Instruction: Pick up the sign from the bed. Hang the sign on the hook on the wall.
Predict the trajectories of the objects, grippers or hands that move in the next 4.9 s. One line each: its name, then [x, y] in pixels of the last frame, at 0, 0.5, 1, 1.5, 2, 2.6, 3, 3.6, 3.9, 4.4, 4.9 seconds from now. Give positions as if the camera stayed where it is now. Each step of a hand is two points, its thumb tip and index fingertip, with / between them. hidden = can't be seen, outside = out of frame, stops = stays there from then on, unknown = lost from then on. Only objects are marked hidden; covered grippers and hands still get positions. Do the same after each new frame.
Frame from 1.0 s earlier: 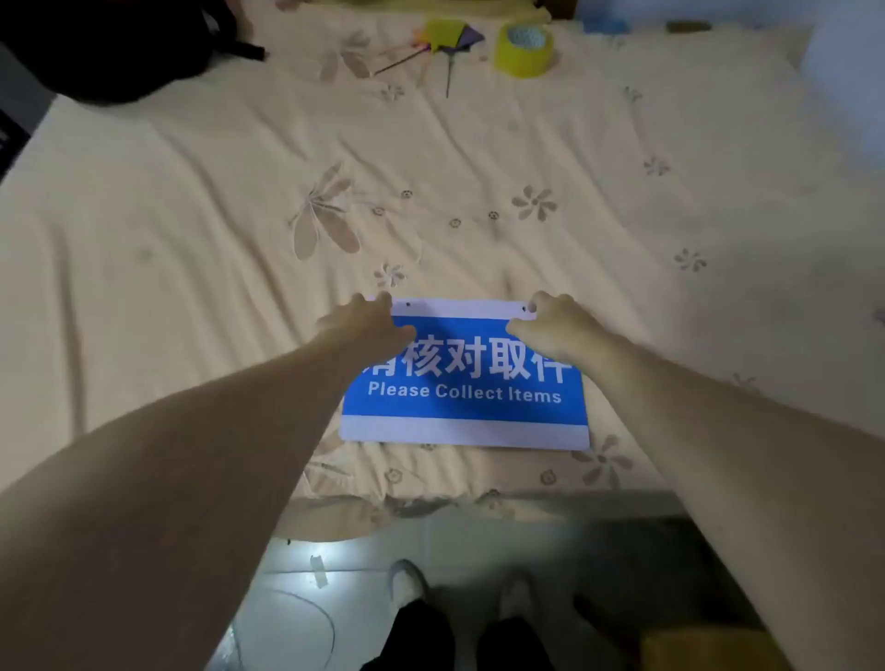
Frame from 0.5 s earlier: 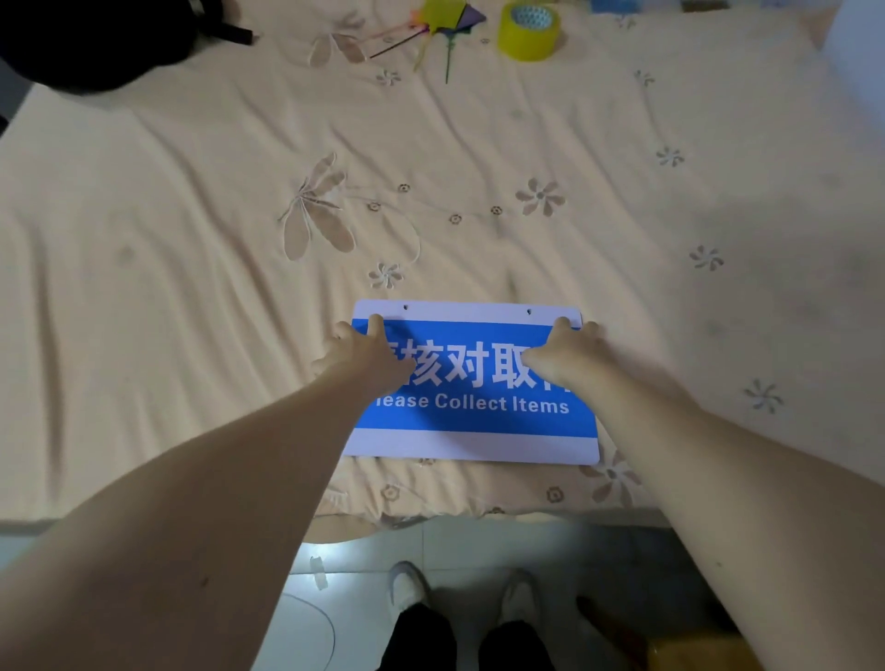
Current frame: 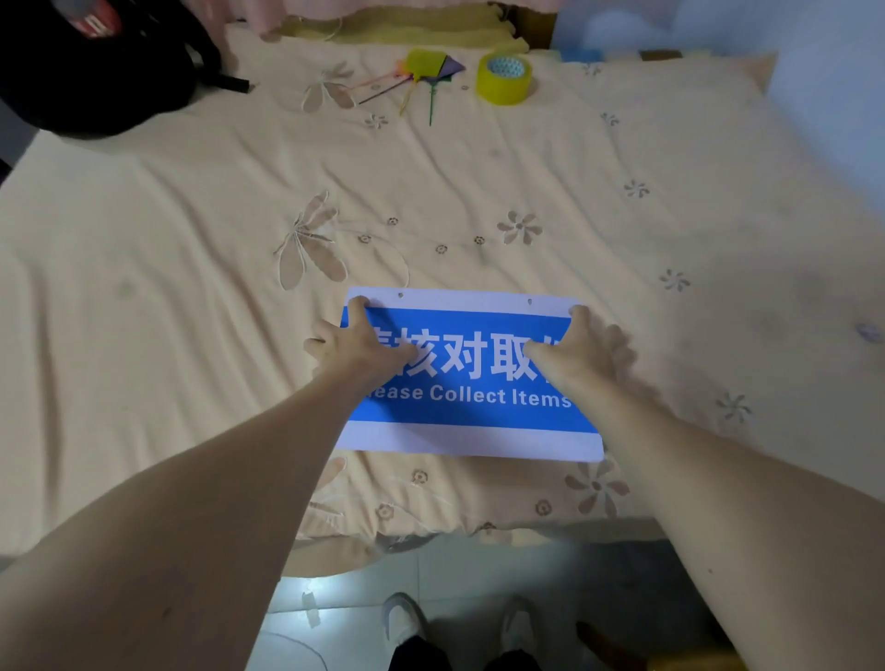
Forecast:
blue and white sign: [466, 372] [751, 170] hidden hidden hidden hidden hidden hidden hidden hidden hidden
left hand: [423, 344]/[373, 313] [659, 124]/[566, 33] unknown
right hand: [535, 342]/[576, 308] outside unknown

